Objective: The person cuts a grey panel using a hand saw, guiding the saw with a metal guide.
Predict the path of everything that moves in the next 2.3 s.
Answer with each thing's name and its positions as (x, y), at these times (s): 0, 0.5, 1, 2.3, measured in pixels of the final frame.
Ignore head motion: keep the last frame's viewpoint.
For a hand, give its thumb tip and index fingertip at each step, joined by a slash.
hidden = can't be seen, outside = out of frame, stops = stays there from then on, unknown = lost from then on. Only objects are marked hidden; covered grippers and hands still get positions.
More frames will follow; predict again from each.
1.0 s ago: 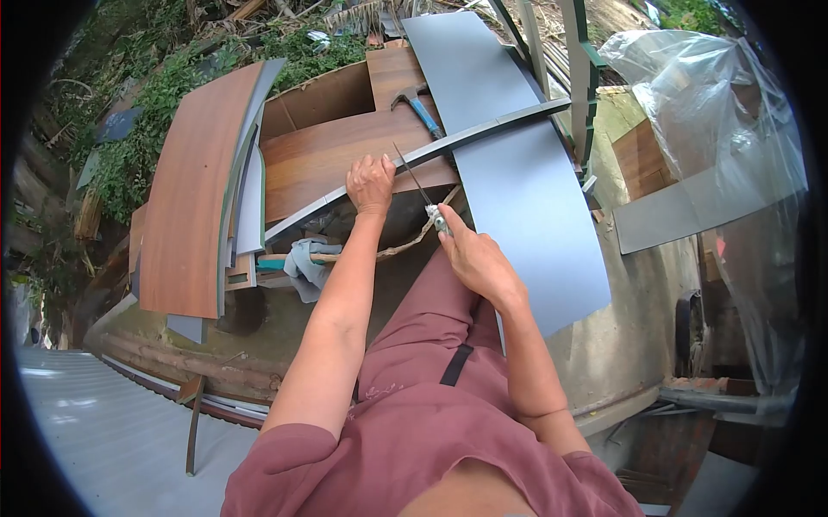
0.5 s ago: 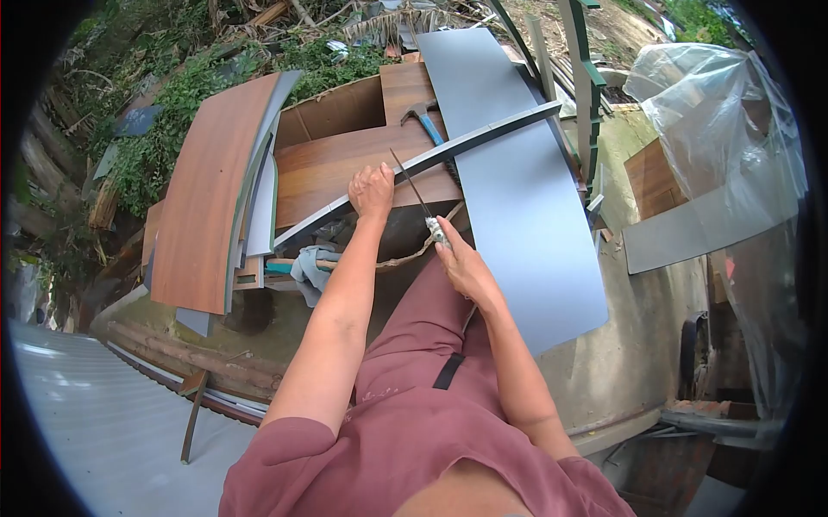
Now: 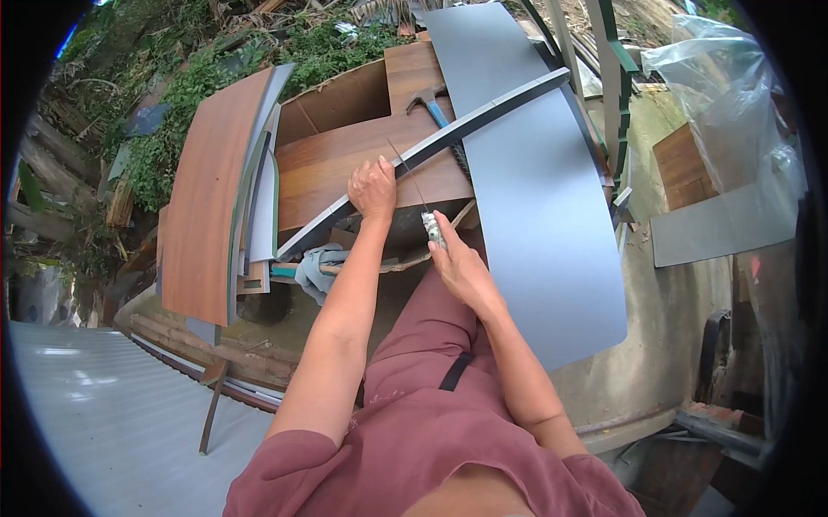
small hand saw: (424, 207) (436, 228) (448, 209) (452, 222)
long narrow grey strip: (418, 153) (434, 167) (434, 166) (419, 148)
left hand: (381, 159)/(379, 173) (401, 167)/(396, 178) (405, 156)/(401, 170) (400, 173)/(389, 159)
right hand: (438, 244)/(444, 211) (442, 278)/(453, 238) (468, 249)/(471, 218) (468, 268)/(472, 228)

